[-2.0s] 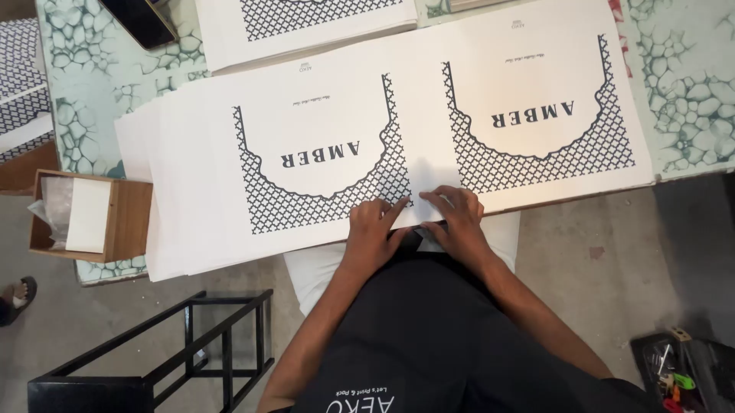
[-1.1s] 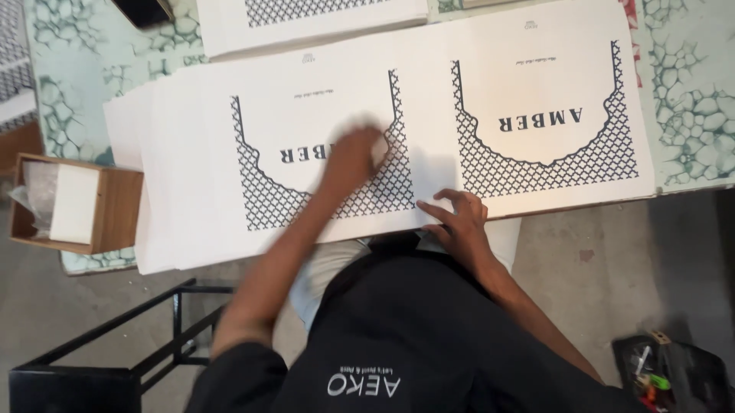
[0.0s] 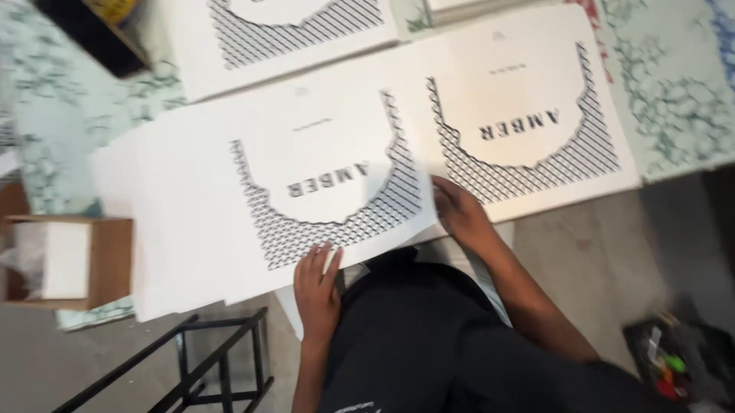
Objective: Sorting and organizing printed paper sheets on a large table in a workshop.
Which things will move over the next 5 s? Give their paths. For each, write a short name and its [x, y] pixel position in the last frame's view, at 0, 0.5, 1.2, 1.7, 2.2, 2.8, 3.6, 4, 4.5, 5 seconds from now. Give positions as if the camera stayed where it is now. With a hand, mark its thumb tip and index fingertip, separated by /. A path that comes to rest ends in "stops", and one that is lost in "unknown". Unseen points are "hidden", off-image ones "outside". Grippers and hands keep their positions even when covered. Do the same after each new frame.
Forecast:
left hand: [324, 272]/[340, 247] [329, 273]/[331, 254] [408, 180]/[412, 149] [406, 119]/[399, 89] [408, 118]/[403, 88] [400, 120]/[397, 101] [399, 118]/[399, 102] stops
right hand: [430, 197]/[422, 182] [417, 205]/[423, 179] [420, 219]/[409, 192] [420, 216]/[408, 192] [418, 213]/[410, 194] [405, 181]/[406, 176] [413, 184]/[402, 177] stops

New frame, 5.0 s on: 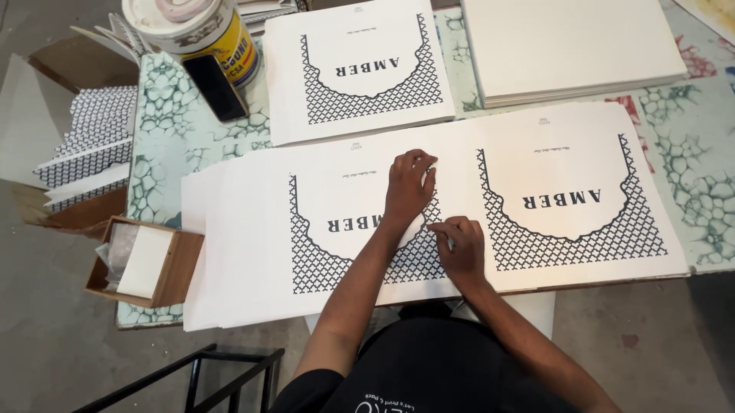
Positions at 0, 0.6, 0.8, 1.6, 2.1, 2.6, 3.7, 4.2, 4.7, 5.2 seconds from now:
white AMBER printed sheet: [572, 37] [572, 37] [572, 37] [541, 125] [616, 169] [553, 193] [552, 192] [541, 202] [543, 183] [564, 204]
left hand: [432, 173]/[433, 161] [429, 171]/[431, 160] [428, 171]/[429, 160] [433, 165]/[435, 154] [431, 172]/[428, 152] [420, 166]/[418, 150] [424, 173]/[419, 148] unknown
right hand: [440, 232]/[430, 228] [439, 232]/[429, 226] [436, 232]/[429, 226] [541, 187]/[583, 157] [641, 229]/[661, 211] [562, 260]/[571, 248] [562, 255]/[557, 249] [515, 266]/[510, 276] [509, 275]/[509, 289] [460, 301]/[459, 277]

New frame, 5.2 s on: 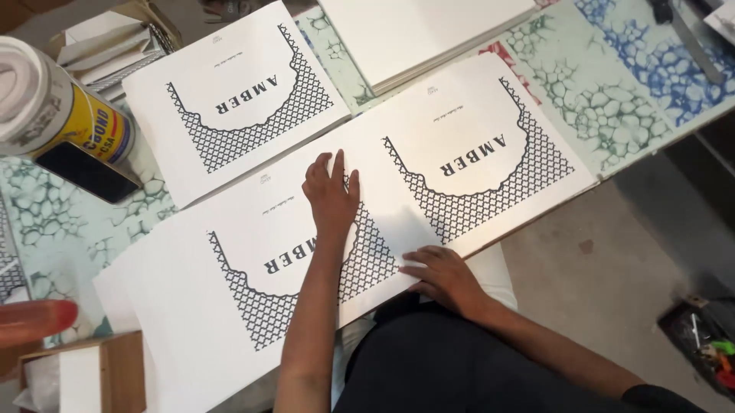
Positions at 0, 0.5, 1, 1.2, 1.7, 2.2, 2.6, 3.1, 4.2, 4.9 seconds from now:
white AMBER printed sheet: [237, 100] [237, 100] [237, 100] [237, 100] [237, 100] [237, 100] [237, 100] [208, 49] [262, 283] [272, 282]
left hand: [355, 178]/[340, 157] [357, 178]/[343, 158] [357, 175]/[339, 153] [353, 165]/[334, 143] [381, 214]/[355, 186] [379, 278]/[362, 255] [270, 170]/[245, 147] [205, 175]/[212, 171] [326, 353]/[319, 339] [330, 354]/[317, 345]
right hand: [415, 291]/[405, 270] [421, 290]/[410, 271] [420, 292]/[412, 275] [422, 294]/[413, 276] [420, 298]/[413, 277] [393, 258]/[383, 240] [379, 255]/[373, 237] [376, 256]/[369, 237] [367, 258]/[362, 221] [360, 263]/[357, 221]

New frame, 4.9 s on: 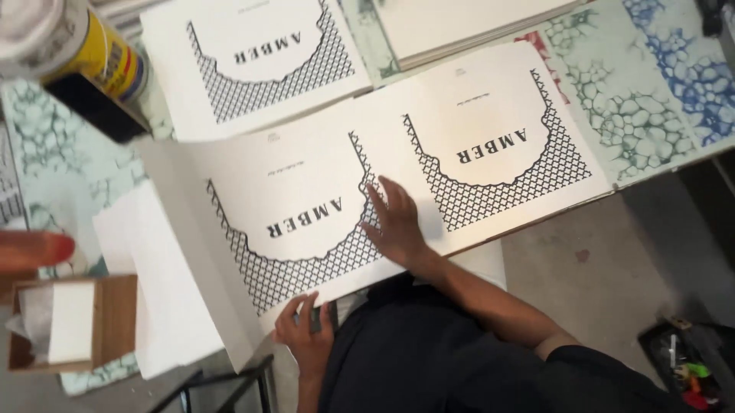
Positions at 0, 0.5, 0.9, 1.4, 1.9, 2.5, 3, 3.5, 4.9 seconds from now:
left hand: [324, 306]/[314, 296] [277, 310]/[257, 302] [282, 314]/[257, 306] [351, 203]/[347, 188] [362, 182]/[362, 174] [357, 180]/[360, 173] [363, 179]/[365, 172] [355, 175]/[358, 168] [360, 182]/[361, 174]
right hand: [368, 225]/[373, 183] [364, 224]/[373, 186] [363, 228]/[373, 190] [363, 228]/[372, 190] [365, 226]/[375, 188] [363, 224]/[373, 187] [370, 225]/[379, 188] [365, 211]/[374, 176] [539, 29]/outside

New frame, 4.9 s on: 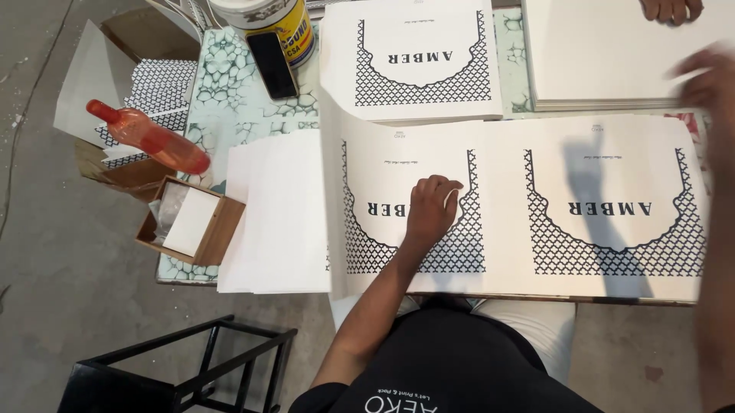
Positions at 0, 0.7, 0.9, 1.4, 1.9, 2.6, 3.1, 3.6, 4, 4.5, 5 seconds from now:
left hand: [456, 195]/[459, 188] [452, 196]/[459, 190] [452, 195]/[459, 189] [449, 195]/[455, 190] [449, 196]/[456, 191] [431, 214]/[438, 207] [454, 195]/[458, 190] [443, 199]/[447, 192] [440, 204]/[446, 199] [442, 199]/[448, 192] [442, 201]/[444, 181]
right hand: [701, 100]/[724, 69] [487, 77]/[484, 34] [516, 45]/[518, 35] [424, 14]/outside [437, 32]/outside [359, 28]/outside outside outside outside [450, 217]/[472, 179] [420, 154]/[439, 53]

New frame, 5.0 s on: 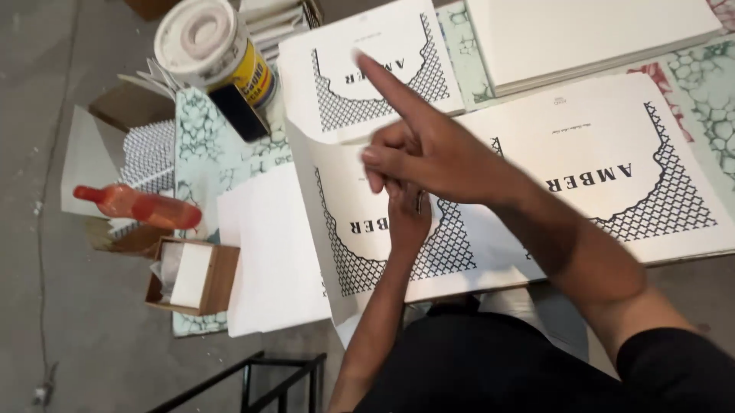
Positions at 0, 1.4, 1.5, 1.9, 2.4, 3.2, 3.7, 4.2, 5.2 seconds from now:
white AMBER printed sheet: [374, 224] [374, 224] [374, 224] [374, 224] [374, 224] [367, 212] [370, 207] [369, 217] [373, 219]
left hand: [425, 194]/[422, 174] [325, 215]/[321, 208] [346, 213]/[337, 201] [464, 144]/[454, 118] [439, 136]/[432, 122] [403, 162]/[403, 152] [410, 162]/[407, 149] [416, 170]/[411, 157] [409, 170]/[407, 160]
right hand: [366, 159]/[361, 59] [433, 216]/[445, 183] [433, 216]/[445, 183] [437, 213]/[454, 183] [435, 236]/[450, 199] [454, 207]/[462, 185] [460, 216]/[462, 180] [416, 146]/[434, 114] [439, 220]/[445, 206]

